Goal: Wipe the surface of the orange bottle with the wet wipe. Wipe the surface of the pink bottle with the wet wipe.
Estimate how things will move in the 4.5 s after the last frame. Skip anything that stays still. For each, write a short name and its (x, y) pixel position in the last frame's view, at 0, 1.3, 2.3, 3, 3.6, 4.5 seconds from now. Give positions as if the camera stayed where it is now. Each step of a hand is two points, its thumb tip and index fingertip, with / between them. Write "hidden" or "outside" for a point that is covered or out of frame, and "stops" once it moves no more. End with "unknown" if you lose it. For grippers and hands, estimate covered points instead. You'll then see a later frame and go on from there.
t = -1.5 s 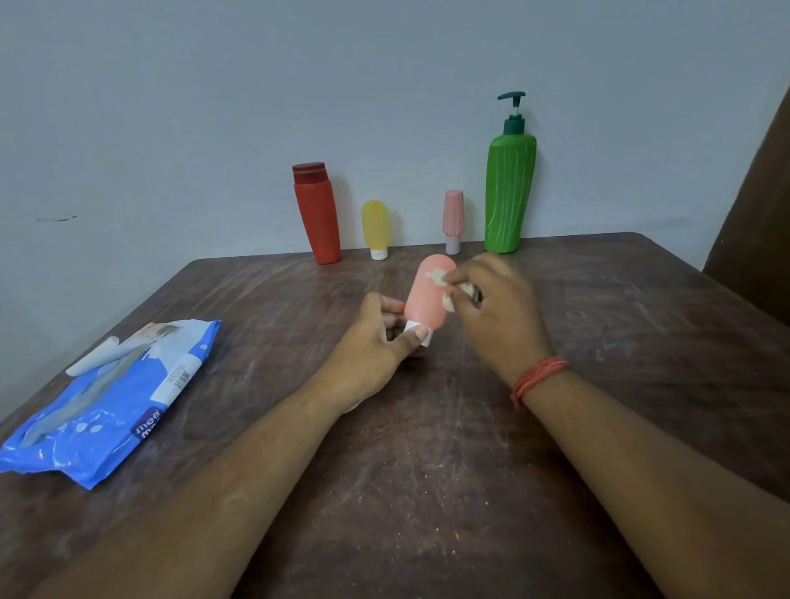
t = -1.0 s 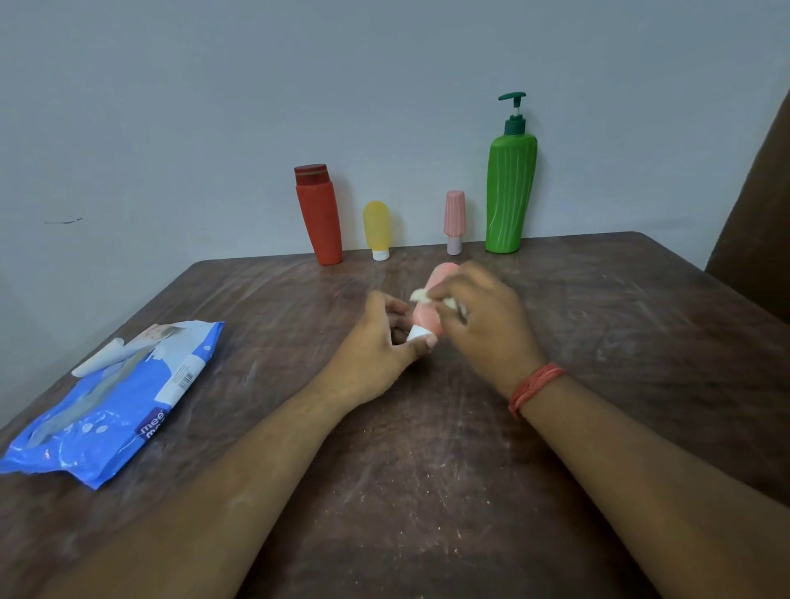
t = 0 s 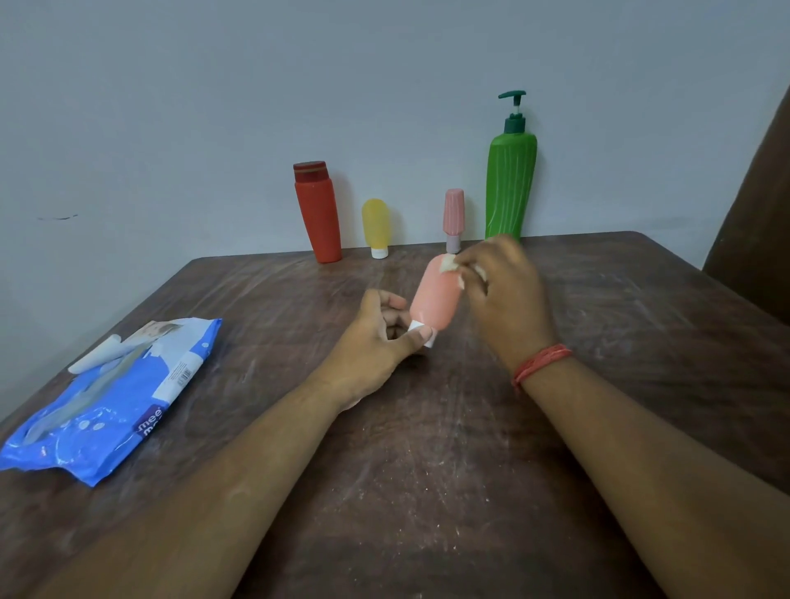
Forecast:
orange squeeze bottle with white cap: (436, 298) (385, 293) (422, 228) stops
crumpled white wet wipe: (453, 267) (453, 265) (492, 256) (491, 255) (495, 254) (537, 241)
left hand: (431, 327)/(406, 306) (403, 322)/(363, 269) (433, 252)/(402, 232) (425, 246)/(401, 230) (428, 248)/(402, 237) (461, 210)/(467, 190)
right hand: (466, 272)/(460, 266) (452, 255)/(455, 249) (496, 245)/(500, 241) (492, 243)/(498, 241) (496, 244)/(502, 241) (541, 236)/(550, 229)

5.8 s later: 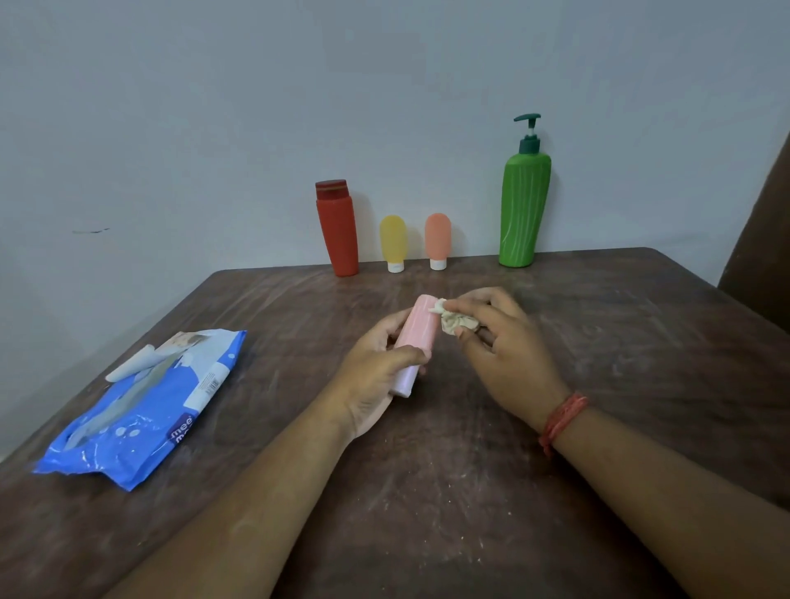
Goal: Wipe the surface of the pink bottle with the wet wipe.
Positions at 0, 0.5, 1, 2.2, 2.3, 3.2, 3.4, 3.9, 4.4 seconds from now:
pink ribbed bottle with lilac cap: (416, 340) (428, 331) (430, 324) (443, 345) (449, 340) (450, 342) (454, 345) (448, 343) (446, 340)
crumpled white wet wipe: (454, 319) (450, 320) (441, 319) (436, 338) (461, 323) (458, 335) (465, 338) (459, 333) (453, 334)
left hand: (429, 356)/(426, 311) (439, 365)/(435, 329) (440, 356)/(436, 338) (450, 358)/(426, 340) (445, 359)/(426, 341) stops
right hand: (462, 327)/(443, 302) (457, 329)/(441, 304) (455, 326)/(441, 311) (455, 345)/(434, 331) (470, 324)/(454, 309) (466, 332)/(447, 322) (471, 330)/(454, 320) (468, 332)/(450, 319) (463, 333)/(445, 321)

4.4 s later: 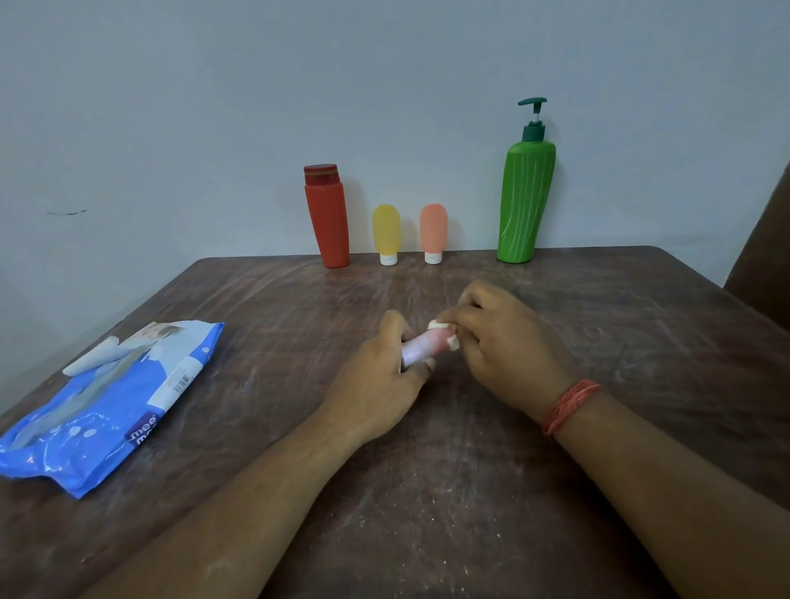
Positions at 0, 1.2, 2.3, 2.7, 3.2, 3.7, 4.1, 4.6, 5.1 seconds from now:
pink ribbed bottle with lilac cap: (436, 340) (438, 338) (426, 331) (427, 327) (435, 319) (429, 317) (428, 312) (437, 315) (432, 305)
crumpled white wet wipe: (444, 332) (450, 329) (428, 331) (431, 327) (455, 306) (437, 307) (419, 310) (457, 292) (411, 322)
left hand: (433, 357)/(416, 344) (435, 358)/(417, 346) (428, 343)/(412, 335) (422, 340)/(409, 336) (426, 338)/(412, 334) (423, 333)/(407, 336) (429, 330)/(415, 332) (428, 336)/(416, 332) (425, 328)/(409, 333)
right hand: (455, 332)/(437, 318) (466, 326)/(444, 312) (446, 344)/(419, 316) (452, 344)/(424, 307) (467, 316)/(447, 280) (454, 327)/(429, 289) (451, 330)/(423, 298) (476, 308)/(454, 273) (442, 339)/(411, 311)

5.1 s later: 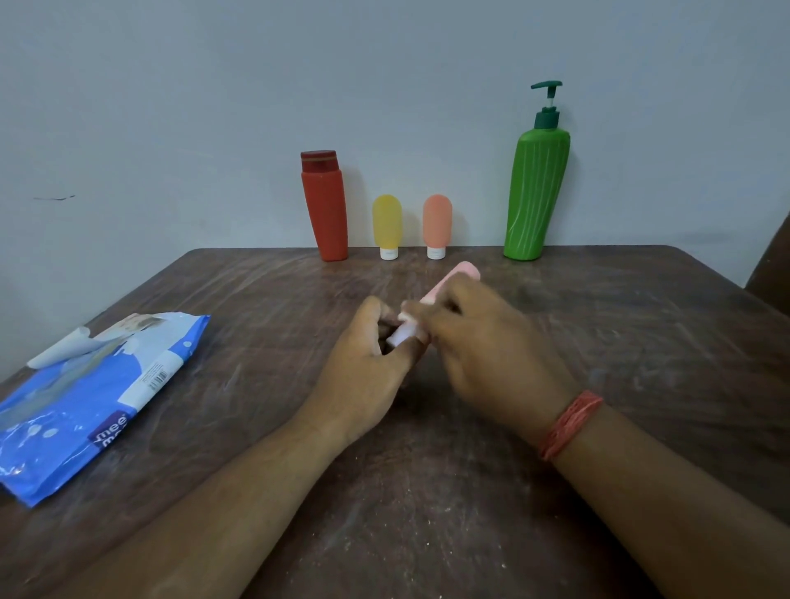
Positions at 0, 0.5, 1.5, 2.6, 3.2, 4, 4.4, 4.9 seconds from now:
pink ribbed bottle with lilac cap: (433, 299) (430, 314) (436, 309) (444, 301) (428, 284) (411, 285) (404, 284) (410, 282)
crumpled white wet wipe: (410, 317) (427, 314) (460, 291) (464, 280) (412, 310) (414, 308) (405, 332) (420, 326)
left hand: (425, 324)/(408, 330) (418, 320)/(405, 330) (409, 321)/(406, 332) (412, 308)/(439, 328) (403, 308)/(427, 329) (405, 320)/(431, 324) (413, 338)/(431, 329) (401, 311)/(421, 319)
right hand: (443, 337)/(410, 305) (452, 321)/(422, 292) (486, 296)/(460, 279) (474, 281)/(462, 263) (442, 335)/(404, 317) (435, 319)/(426, 314) (424, 339)/(416, 333) (431, 327)/(422, 321)

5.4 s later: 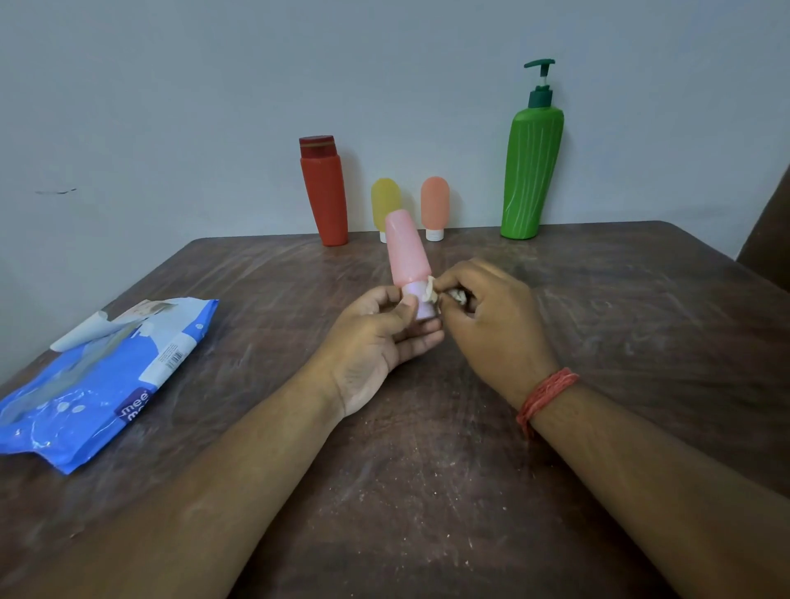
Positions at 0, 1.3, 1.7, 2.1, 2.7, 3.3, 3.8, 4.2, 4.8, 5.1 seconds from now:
pink ribbed bottle with lilac cap: (410, 261) (440, 283) (448, 282) (440, 287) (434, 294) (429, 310) (428, 297) (435, 287) (434, 274) (444, 282)
crumpled white wet wipe: (436, 293) (467, 270) (485, 246) (465, 250) (469, 280) (422, 283) (426, 274) (438, 274) (435, 285) (478, 268)
left hand: (416, 299)/(427, 297) (445, 318)/(432, 317) (447, 309)/(432, 325) (444, 320)/(410, 320) (426, 315)/(408, 297) (441, 309)/(413, 301) (431, 312)/(410, 301) (441, 315)/(415, 299) (443, 315)/(416, 301) (441, 324)/(421, 310)
right hand: (445, 297)/(434, 292) (465, 270)/(463, 265) (489, 246)/(488, 234) (485, 265)/(472, 258) (481, 280)/(474, 273) (451, 313)/(432, 293) (475, 304)/(434, 275) (475, 294)/(447, 274) (449, 303)/(446, 288) (477, 271)/(476, 260)

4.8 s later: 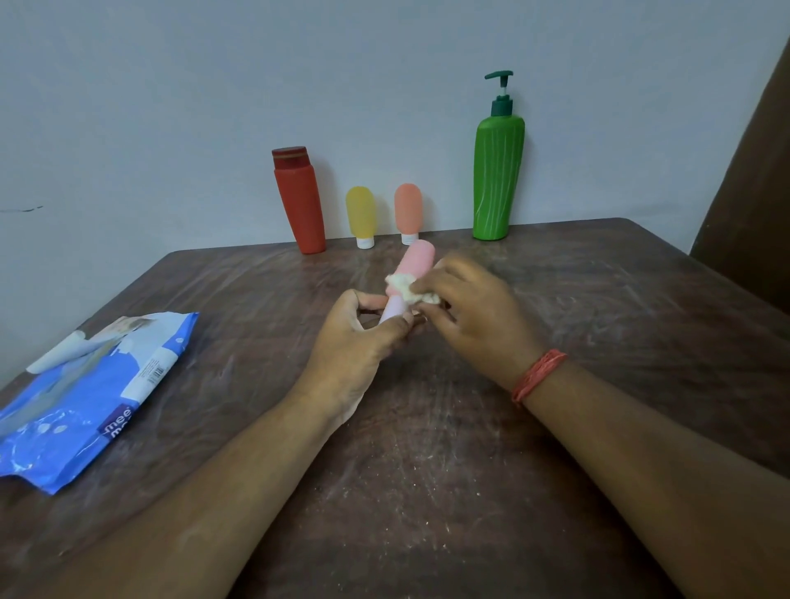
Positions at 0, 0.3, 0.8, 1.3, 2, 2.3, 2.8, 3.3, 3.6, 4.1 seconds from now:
pink ribbed bottle with lilac cap: (407, 279) (417, 286) (425, 281) (419, 275) (422, 300) (419, 294) (401, 309) (407, 272) (388, 262) (400, 256)
crumpled white wet wipe: (409, 289) (448, 271) (460, 255) (448, 272) (462, 271) (464, 269) (403, 294) (431, 259) (408, 278) (421, 280)
left hand: (416, 318)/(392, 305) (416, 326)/(397, 314) (418, 324)/(401, 308) (408, 318)/(395, 304) (405, 333)/(392, 317) (407, 327)/(392, 313) (407, 316)/(392, 303) (415, 308)/(388, 297) (408, 302)/(381, 301) (405, 301)/(389, 294)
right hand: (423, 305)/(419, 292) (448, 274)/(445, 264) (458, 269)/(453, 254) (450, 279)/(439, 263) (447, 282)/(442, 255) (449, 276)/(450, 262) (420, 308)/(398, 296) (441, 271)/(433, 253) (411, 289)/(407, 276) (421, 282)/(413, 272)

